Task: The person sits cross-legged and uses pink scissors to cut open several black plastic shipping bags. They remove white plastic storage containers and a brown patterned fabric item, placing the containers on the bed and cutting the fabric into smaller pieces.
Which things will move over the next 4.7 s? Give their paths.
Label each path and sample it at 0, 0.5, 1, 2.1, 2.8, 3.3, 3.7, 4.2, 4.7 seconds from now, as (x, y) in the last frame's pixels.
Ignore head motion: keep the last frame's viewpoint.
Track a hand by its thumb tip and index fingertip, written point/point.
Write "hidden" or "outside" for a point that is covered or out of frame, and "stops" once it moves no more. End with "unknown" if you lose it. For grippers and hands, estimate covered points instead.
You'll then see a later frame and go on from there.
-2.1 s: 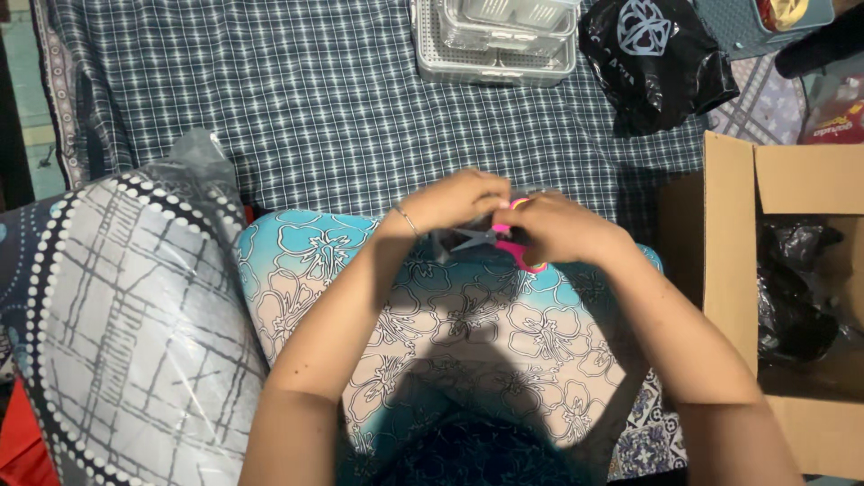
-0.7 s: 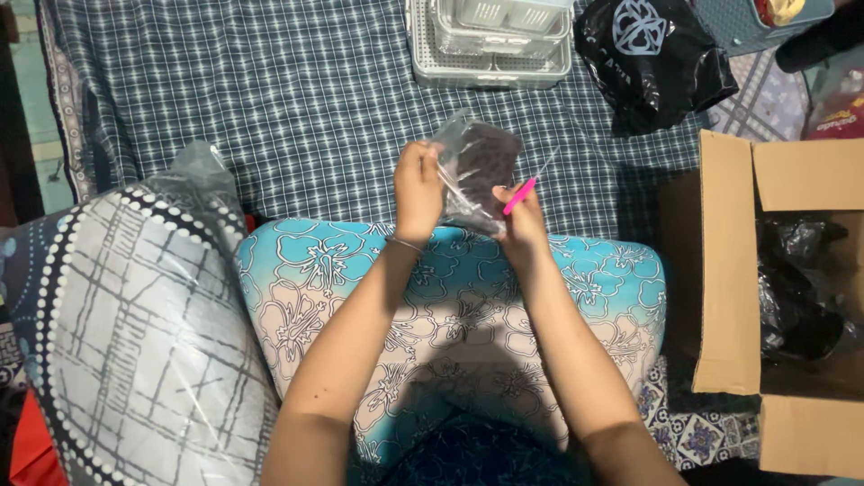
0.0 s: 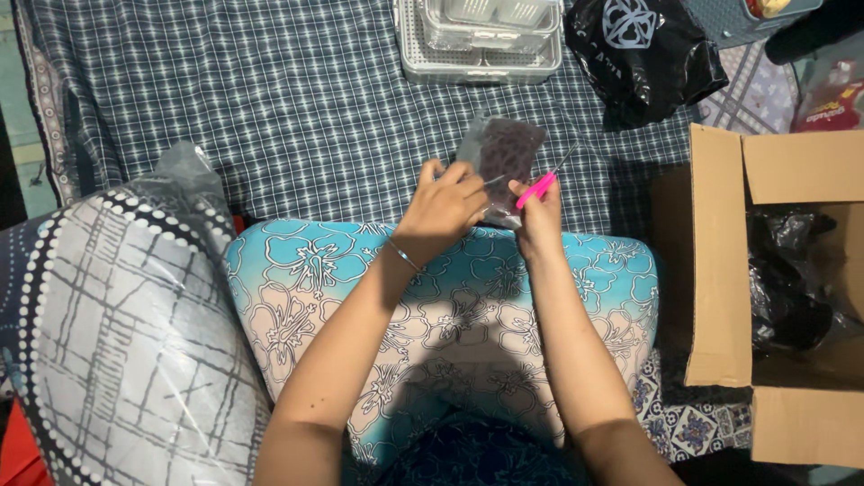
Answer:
pink scissors: (541, 184) (534, 198) (526, 238) (528, 278) (564, 248) (535, 190) (589, 179) (570, 184) (591, 172)
clear plastic bag: (499, 165) (491, 211) (478, 223) (471, 280) (479, 260) (455, 166) (479, 161) (472, 155) (476, 154)
brown patterned fabric piece: (509, 155) (495, 203) hidden hidden (483, 266) (460, 168) (515, 141) (469, 152) (425, 143)
left hand: (484, 217)/(482, 205) (477, 209)/(474, 205) (483, 207)/(480, 202) (493, 259)/(499, 259) (482, 209)/(487, 213) (436, 177)/(430, 172) (433, 180)/(424, 176) (442, 166)/(455, 144) (412, 147)/(396, 104)
right hand: (514, 184)/(534, 180) (509, 199)/(522, 192) (549, 259)/(530, 239) (558, 299)/(541, 299) (559, 293)/(557, 260) (506, 188)/(517, 183) (554, 189)/(569, 171) (539, 180)/(543, 174) (555, 171)/(568, 168)

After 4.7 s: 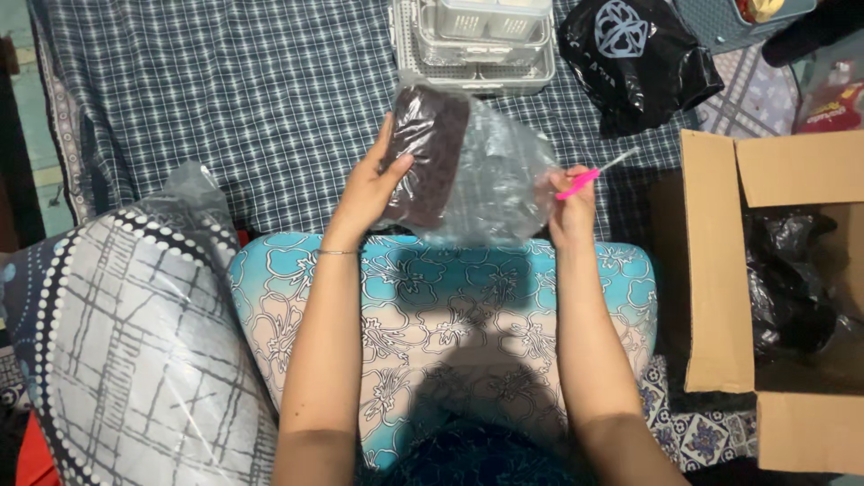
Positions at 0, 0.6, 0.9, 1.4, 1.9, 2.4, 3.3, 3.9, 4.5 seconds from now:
pink scissors: (586, 178) (544, 185) (523, 189) (513, 206) (499, 198) stops
clear plastic bag: (473, 165) (454, 166) (438, 155) (445, 150) (447, 149) (446, 143) (510, 123) (300, 63) (522, 133)
left hand: (409, 159)/(393, 119) (408, 157)/(399, 147) (403, 161)/(402, 143) (392, 138)/(394, 126) (377, 136)/(382, 127) (397, 118)/(395, 107) (527, 61)/(523, 56) (187, 93)/(195, 68) (441, 216)/(435, 170)
right hand: (552, 179)/(566, 175) (521, 184)/(533, 180) (511, 202)/(529, 190) (509, 213)/(533, 197) (527, 171)/(515, 189) (509, 178)/(511, 180) (511, 172)/(478, 171) (472, 187)/(469, 175) (557, 187)/(583, 152)

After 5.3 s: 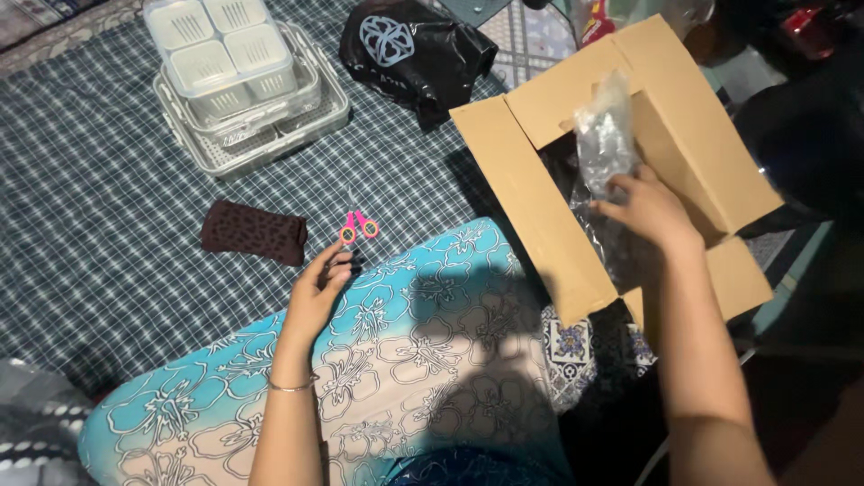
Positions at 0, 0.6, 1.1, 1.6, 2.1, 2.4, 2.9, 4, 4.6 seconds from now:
clear plastic bag: (607, 151) (633, 123) (671, 144) (671, 144) hidden hidden hidden hidden hidden
brown patterned fabric piece: (254, 232) (249, 228) (260, 226) (229, 235) (192, 238) (253, 250) (251, 218) (267, 229) (269, 237)
open cardboard box: (621, 189) (642, 167) (607, 166) (531, 187) stops
left hand: (348, 273)/(342, 243) (273, 237)/(244, 241) (281, 229)/(247, 236) (228, 242)/(205, 235) (210, 240)/(195, 216) (245, 256)/(218, 237) (298, 268)/(260, 242) (286, 257)/(281, 245) (284, 253)/(279, 241)
right hand: (603, 209)/(611, 191) (608, 181)/(615, 169) (617, 181)/(630, 166) (613, 201)/(631, 181) (526, 238)/(545, 192) (311, 267)/(298, 216) (300, 249)/(301, 189) (306, 261)/(301, 215) (297, 258)/(299, 237)

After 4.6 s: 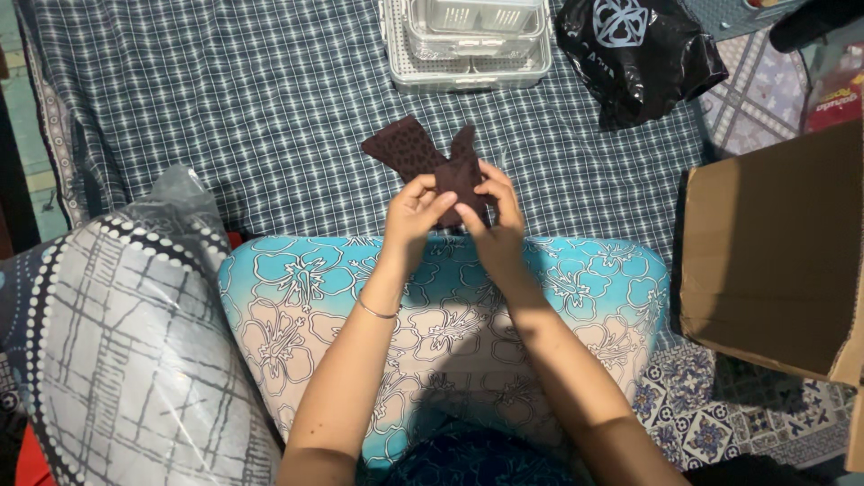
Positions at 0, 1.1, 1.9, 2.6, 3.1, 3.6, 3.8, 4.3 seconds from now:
pink scissors: hidden (492, 184) (474, 226) (466, 221) stops
brown patterned fabric piece: (460, 178) (451, 194) (440, 188) (445, 190) stops
left hand: (451, 197)/(450, 183) (442, 190)/(445, 181) (436, 192)/(440, 173) (435, 191)/(444, 164) (438, 190)/(449, 173) stops
right hand: (461, 207)/(476, 190) (484, 197)/(504, 187) (477, 237)/(472, 205) (469, 248)/(470, 202) (471, 250)/(475, 202) (473, 242)/(471, 205) (479, 234)/(473, 197) (478, 236)/(473, 201)

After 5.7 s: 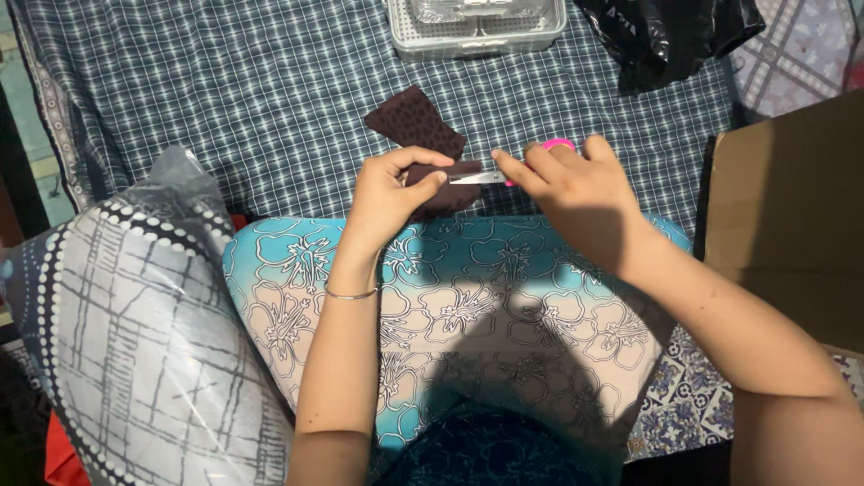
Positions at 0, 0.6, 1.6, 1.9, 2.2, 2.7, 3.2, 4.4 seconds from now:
pink scissors: (502, 175) (493, 192) (494, 209) (494, 213) (530, 183) (508, 210) (517, 215) (508, 218)
brown patterned fabric piece: (450, 189) (451, 196) (453, 194) (456, 198) (457, 207) (466, 196) (473, 193) (471, 207)
left hand: (444, 178)/(448, 162) (444, 185)/(453, 171) (450, 182)/(450, 165) (452, 181)/(450, 174) (451, 183)/(447, 184) (462, 176)/(458, 172) (465, 177)/(463, 175) (458, 187)/(468, 181)
right hand: (537, 176)/(504, 149) (510, 208)/(492, 173) (506, 237)/(486, 191) (506, 241)/(487, 201) (521, 218)/(505, 171) (524, 249)/(504, 193) (538, 244)/(516, 197) (518, 239)/(511, 198)

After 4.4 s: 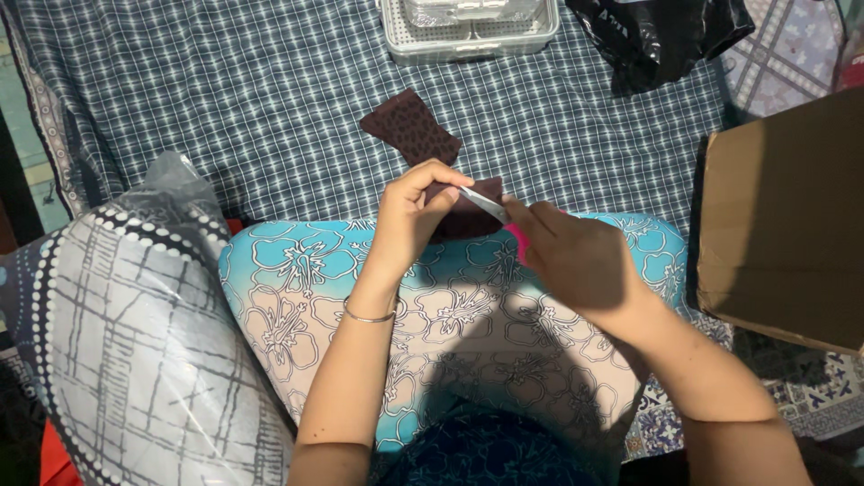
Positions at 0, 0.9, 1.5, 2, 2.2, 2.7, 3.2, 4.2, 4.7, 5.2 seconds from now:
pink scissors: (506, 221) (509, 218) (492, 178) (513, 191) hidden hidden hidden hidden hidden hidden
brown patterned fabric piece: (470, 211) (471, 202) (830, 204) (835, 125) outside (576, 193) (602, 245) (626, 244) (616, 260) (533, 246)
left hand: (457, 191)/(467, 185) (463, 176)/(463, 174) outside outside outside (590, 176)/(568, 160) (597, 236)/(606, 203) outside (598, 274)/(596, 262) (428, 265)/(429, 243)
right hand: (516, 242)/(509, 202) (526, 238)/(514, 191) (544, 174)/(553, 146) (528, 207)/(544, 174) (510, 206)/(526, 171) (533, 199)/(544, 156) (662, 253)/(624, 177) (694, 240)/(685, 206) (718, 277)/(682, 226) (662, 219)/(669, 203)

